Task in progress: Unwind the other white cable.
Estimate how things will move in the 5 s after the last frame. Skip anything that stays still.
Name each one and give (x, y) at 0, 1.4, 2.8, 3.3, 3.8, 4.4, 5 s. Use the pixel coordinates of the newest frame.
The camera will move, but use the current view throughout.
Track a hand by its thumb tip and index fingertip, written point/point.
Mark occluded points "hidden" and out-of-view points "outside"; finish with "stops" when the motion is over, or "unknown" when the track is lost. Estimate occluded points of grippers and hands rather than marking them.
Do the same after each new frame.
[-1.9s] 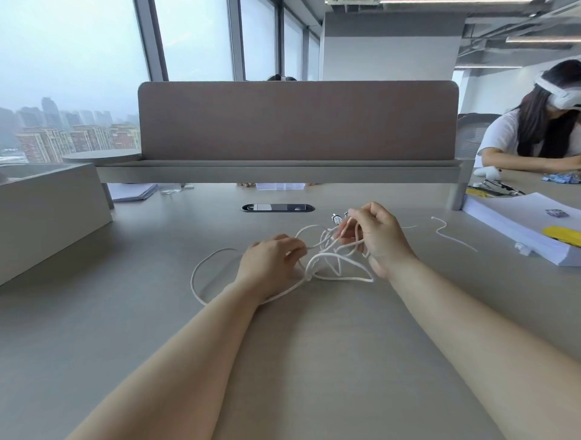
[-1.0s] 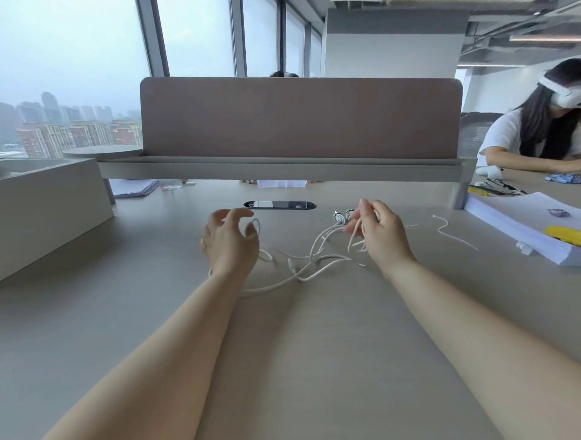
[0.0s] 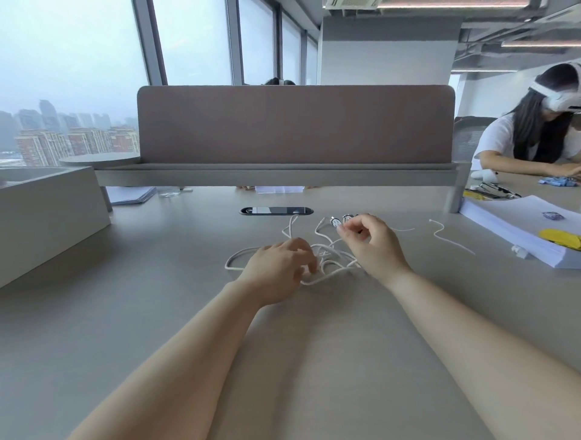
white cable: (327, 254) (326, 245) (330, 246) (312, 245) (310, 252) (311, 251) (318, 254)
left hand: (304, 266)/(316, 268) (239, 240)/(253, 224) (304, 263)/(305, 247) (229, 227)/(230, 232) (265, 214)/(270, 225) (224, 230)/(235, 238) (284, 228)/(291, 209)
right hand: (338, 226)/(342, 232) (356, 230)/(350, 230) (360, 209)/(354, 219) (416, 210)/(406, 216) (317, 239)/(303, 230) (373, 191)/(372, 197) (350, 213)/(349, 218)

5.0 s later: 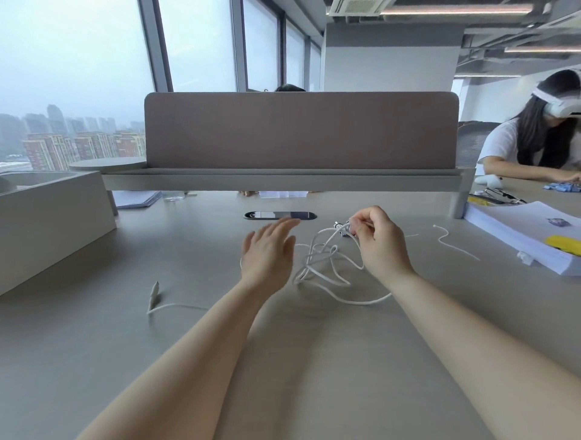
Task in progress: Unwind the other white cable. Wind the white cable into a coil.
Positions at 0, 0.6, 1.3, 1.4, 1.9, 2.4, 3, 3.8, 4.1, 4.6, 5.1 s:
white cable: (322, 260) (335, 276) (291, 263) (290, 262) (284, 264) (277, 258) (302, 253) (330, 262) (290, 246) (310, 254) (304, 263)
left hand: (289, 234)/(296, 215) (336, 256)/(325, 259) (199, 235)/(207, 236) (206, 237)/(215, 236) (203, 234)/(213, 230) (220, 230)/(223, 226) (306, 268)/(291, 263) (319, 234)/(314, 248) (337, 279)/(337, 278) (298, 223)/(307, 234) (293, 214)/(312, 220)
right hand: (355, 220)/(354, 224) (354, 215)/(355, 220) (405, 212)/(409, 232) (395, 234)/(402, 237) (315, 274)/(314, 245) (298, 262)/(308, 264) (315, 253)/(317, 261) (375, 236)/(363, 231) (375, 239)/(363, 232) (326, 235)/(329, 250) (311, 244)/(311, 248)

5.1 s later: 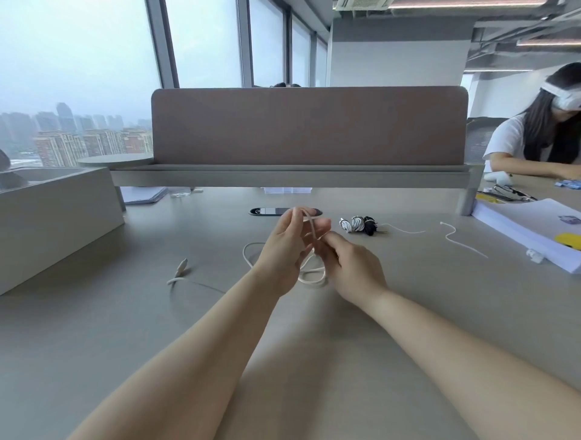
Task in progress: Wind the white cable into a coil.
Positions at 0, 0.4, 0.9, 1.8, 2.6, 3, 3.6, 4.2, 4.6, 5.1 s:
white cable: (309, 259) (303, 242) (310, 245) (294, 241) (303, 244) (299, 252) (317, 244) (295, 241) (296, 243) (288, 240)
left hand: (298, 209)/(317, 215) (282, 209)/(299, 216) (310, 221)/(313, 241) (330, 231)/(337, 251) (289, 217)/(305, 229) (269, 215)/(284, 224) (308, 235)/(313, 252) (337, 228)/(336, 262) (334, 233)/(334, 262) (311, 224)/(321, 252)
right hand: (316, 239)/(316, 243) (304, 257)/(304, 259) (313, 243)/(319, 245) (342, 220)/(343, 242) (310, 251)/(319, 271) (301, 278)/(312, 280) (329, 231)/(339, 245) (334, 227)/(343, 249) (338, 221)/(341, 244) (332, 231)/(326, 249)

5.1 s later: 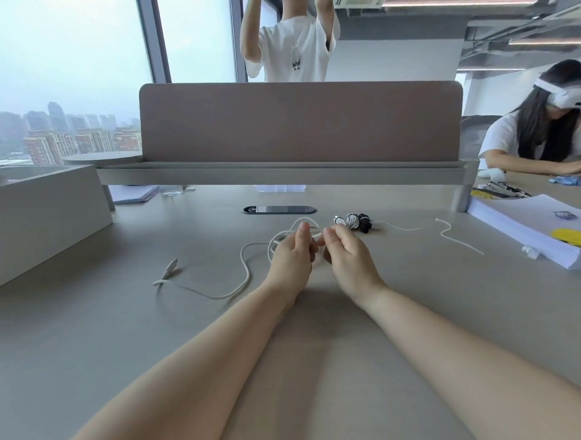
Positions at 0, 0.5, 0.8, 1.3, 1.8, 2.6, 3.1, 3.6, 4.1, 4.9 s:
white cable: (280, 238) (303, 237) (306, 237) (297, 244) (317, 248) (304, 243) (369, 265) (371, 261) (324, 270) (308, 270)
left hand: (304, 221)/(314, 251) (275, 218)/(292, 239) (277, 214)/(297, 237) (266, 208)/(280, 235) (310, 229)/(311, 254) (284, 206)/(297, 231) (271, 204)/(289, 222) (292, 219)/(296, 241) (313, 244)/(314, 259) (292, 209)/(304, 236)
right hand: (325, 229)/(319, 247) (296, 249)/(301, 263) (302, 259)/(295, 260) (287, 273)/(297, 281) (310, 240)/(333, 249) (306, 235)/(311, 262) (288, 256)/(296, 272) (295, 250)/(295, 256) (316, 230)/(326, 243) (311, 235)/(316, 245)

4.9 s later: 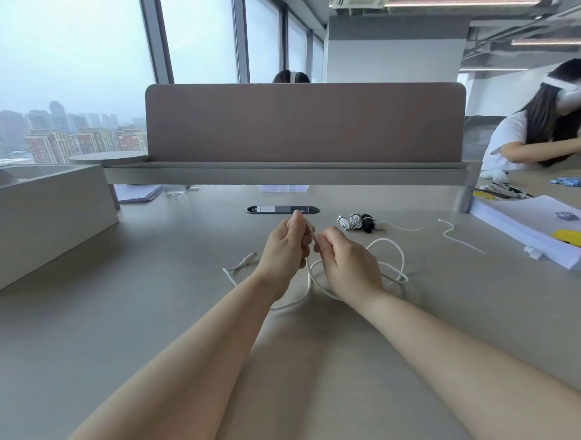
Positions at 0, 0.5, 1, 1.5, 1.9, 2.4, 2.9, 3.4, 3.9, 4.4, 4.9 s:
white cable: (313, 269) (309, 274) (315, 273) (322, 283) (307, 281) (308, 280) (329, 296) (345, 290) (352, 289) (329, 306) (376, 286)
left hand: (299, 209)/(310, 235) (278, 197)/(297, 215) (316, 227)/(316, 246) (338, 225)/(325, 256) (290, 206)/(298, 236) (282, 201)/(298, 219) (292, 221)/(294, 243) (316, 213)/(325, 255) (339, 222)/(323, 255) (275, 199)/(290, 229) (266, 195)/(284, 222)
right hand: (317, 234)/(321, 245) (304, 255)/(309, 262) (310, 241)/(324, 249) (330, 224)/(338, 242) (308, 239)/(313, 250) (307, 248)/(306, 252) (302, 245)/(310, 252) (321, 225)/(332, 243) (331, 215)/(342, 245) (297, 240)/(301, 254) (296, 248)/(296, 249)

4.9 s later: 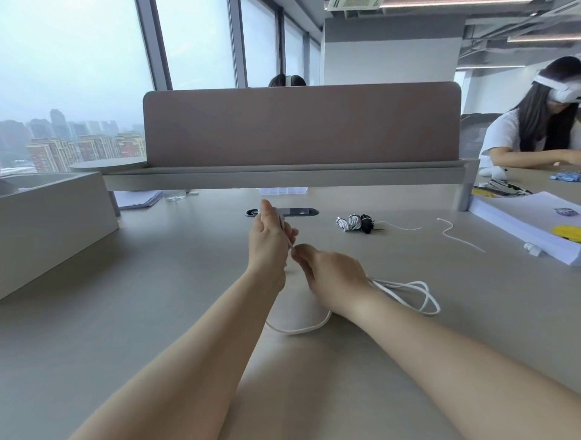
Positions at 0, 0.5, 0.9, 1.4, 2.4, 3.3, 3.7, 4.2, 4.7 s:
white cable: (374, 286) (331, 315) (338, 297) (348, 292) (346, 282) (321, 267) (323, 258) (335, 279) (362, 234)
left hand: (263, 198)/(281, 224) (284, 207)/(284, 233) (299, 223)/(294, 247) (307, 223)/(311, 250) (317, 230)/(307, 260) (287, 215)/(285, 240) (241, 222)/(244, 240) (266, 214)/(264, 235) (202, 223)/(215, 236)
right hand: (294, 250)/(295, 251) (291, 260)/(303, 276) (306, 247)/(304, 260) (308, 240)/(316, 249) (318, 246)/(325, 237) (336, 238)/(329, 241) (399, 241)/(390, 243) (330, 257)/(319, 251) (422, 215)/(409, 223)

